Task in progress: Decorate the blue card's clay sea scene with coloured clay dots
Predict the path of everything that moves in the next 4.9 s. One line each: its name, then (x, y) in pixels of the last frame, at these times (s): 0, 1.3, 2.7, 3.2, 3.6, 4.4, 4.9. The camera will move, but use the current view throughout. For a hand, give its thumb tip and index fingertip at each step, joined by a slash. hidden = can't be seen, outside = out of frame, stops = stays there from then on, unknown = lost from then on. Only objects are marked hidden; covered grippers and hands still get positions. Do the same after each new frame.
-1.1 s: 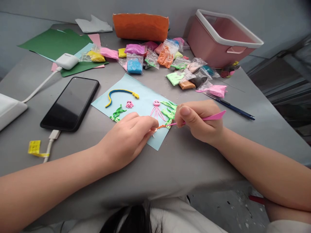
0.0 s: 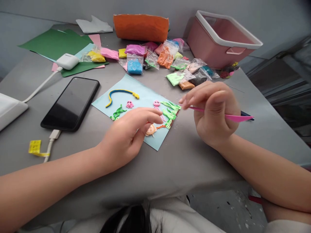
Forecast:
pink plastic sculpting tool: (225, 116) (207, 143) (208, 120) (198, 121) (192, 123) (188, 131) (180, 133)
lump of orange clay: hidden hidden hidden hidden (132, 106) (135, 114) (140, 118)
left hand: (149, 125)/(159, 125) (163, 133)/(158, 114) (133, 96)/(132, 118) (146, 111)/(150, 111) (147, 108)/(146, 109) (149, 124)/(139, 120) (150, 128)/(141, 124)
right hand: (221, 95)/(190, 111) (165, 137)/(162, 141) (168, 117)/(170, 119) (165, 117)/(166, 122) (161, 122)/(167, 122) (161, 131)/(160, 132) (162, 131)/(155, 133)

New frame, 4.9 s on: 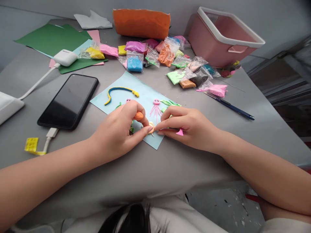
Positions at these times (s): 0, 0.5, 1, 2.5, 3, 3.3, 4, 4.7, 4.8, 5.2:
pink plastic sculpting tool: (180, 132) (181, 129) (180, 133) (193, 124) (191, 123) (189, 124) (203, 119) (205, 143) (206, 143) (206, 135)
lump of orange clay: (139, 116) (139, 116) (139, 116) (140, 116) (141, 117) (143, 119) (142, 117) (155, 130) (155, 129) (154, 124)
left hand: (149, 127)/(140, 122) (150, 127)/(141, 122) (150, 126)/(140, 123) (148, 124)/(144, 122) (148, 124)/(145, 123) (150, 128)/(148, 125) (147, 119)/(151, 126) (154, 131)/(161, 120) (153, 130)/(160, 120) (152, 126)/(156, 119)
right hand: (162, 130)/(155, 132) (160, 130)/(158, 131) (161, 129)/(155, 131) (168, 116)/(174, 134) (166, 117)/(171, 134) (165, 118)/(172, 134) (175, 110)/(171, 119) (163, 132)/(158, 138) (164, 130)/(160, 137) (167, 125)/(161, 127)

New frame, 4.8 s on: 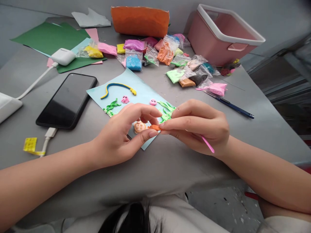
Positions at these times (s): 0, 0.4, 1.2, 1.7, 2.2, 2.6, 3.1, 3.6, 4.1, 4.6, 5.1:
pink plastic sculpting tool: (206, 142) (205, 133) (200, 122) (193, 128) (187, 132) (181, 133) (181, 133) (182, 131) (193, 126) (191, 126) (191, 123)
lump of orange clay: (154, 128) (153, 123) (141, 115) (138, 114) (135, 113) (136, 113) (135, 114) (136, 114) stops
left hand: (152, 129)/(159, 119) (151, 125)/(155, 118) (152, 119)/(153, 115) (141, 107)/(144, 122) (150, 114)/(148, 111) (149, 116)/(147, 112) stops
right hand: (163, 129)/(160, 136) (166, 124)/(160, 126) (165, 117)/(165, 120) (161, 125)/(164, 129) (159, 130)/(161, 132) (159, 132)/(157, 131) (161, 129)/(158, 134) (160, 129)/(158, 131) (171, 121)/(172, 133) (166, 120)/(177, 135) (166, 118)/(175, 133)

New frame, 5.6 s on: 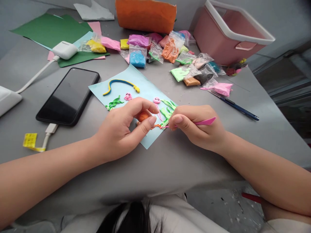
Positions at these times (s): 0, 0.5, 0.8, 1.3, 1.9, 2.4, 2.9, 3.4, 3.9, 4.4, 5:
pink plastic sculpting tool: (196, 124) (224, 121) (205, 138) (214, 150) (213, 146) (212, 128) (207, 125) (193, 129) (187, 133) (187, 132) (192, 125)
lump of orange clay: (143, 116) (148, 119) (156, 123) (162, 130) (162, 129) (152, 119) (148, 118) (150, 114) stops
left hand: (153, 119)/(155, 116) (161, 125)/(145, 117) (165, 128)/(158, 120) (162, 134)/(158, 117) (161, 131)/(160, 121) (161, 120)/(160, 123) (154, 109)/(151, 130) (159, 119)/(157, 110) (159, 117)/(156, 112) (158, 118)/(155, 113) (160, 119)/(156, 116)
right hand: (172, 118)/(179, 134) (209, 104)/(185, 115) (163, 133)/(162, 128) (169, 130)/(164, 136) (168, 131)/(168, 135) (172, 121)/(174, 126) (169, 121)/(173, 127) (166, 125)/(168, 129) (166, 128)/(160, 133) (165, 128)/(163, 134) (200, 117)/(179, 133)

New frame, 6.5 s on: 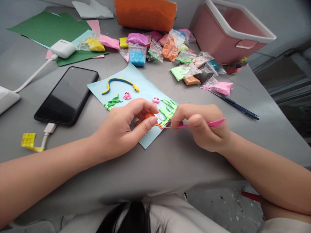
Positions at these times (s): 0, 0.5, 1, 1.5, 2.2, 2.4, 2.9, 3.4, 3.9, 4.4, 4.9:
pink plastic sculpting tool: (207, 124) (211, 121) (216, 156) (220, 145) (217, 137) (220, 136) (220, 133) (204, 131) (200, 140) (194, 139) (193, 137)
lump of orange clay: (149, 116) (156, 121) (160, 135) (162, 126) (159, 120) (154, 112) (154, 115) (153, 113) stops
left hand: (159, 119)/(156, 117) (159, 127)/(160, 114) (165, 142)/(170, 119) (161, 128)/(161, 111) (160, 124)/(162, 107) (155, 119)/(166, 102) (157, 113)/(160, 115) (156, 115)/(158, 107) (157, 114)/(157, 110) stops
right hand: (194, 118)/(179, 134) (190, 111)/(174, 116) (168, 136)/(164, 138) (171, 129)/(173, 135) (165, 135)/(179, 131) (167, 132)/(181, 130) (171, 124)/(176, 128) (169, 125)/(169, 127) (168, 132)/(167, 133) (169, 130)/(161, 130) (168, 128)/(167, 133)

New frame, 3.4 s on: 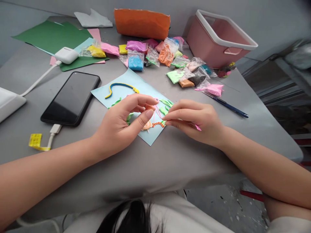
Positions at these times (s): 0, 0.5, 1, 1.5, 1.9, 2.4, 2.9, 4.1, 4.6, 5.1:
pink plastic sculpting tool: (198, 127) (194, 136) (189, 135) (188, 134) (217, 125) (190, 124) (200, 124) (189, 120) (186, 121) (185, 122)
left hand: (155, 113)/(157, 107) (156, 113)/(156, 110) (155, 114)/(156, 110) (154, 114)/(156, 110) (155, 113)/(156, 110) (156, 116)/(157, 114) (157, 115)/(157, 114) (158, 117)/(158, 118) stops
right hand: (167, 123)/(167, 125) (166, 130)/(166, 131) (167, 128)/(160, 128) (166, 127)/(165, 131) (196, 118)/(173, 126) (195, 121)/(176, 133) (187, 120)/(177, 133) (192, 108)/(175, 129) (185, 110)/(174, 130) (184, 112)/(175, 131)

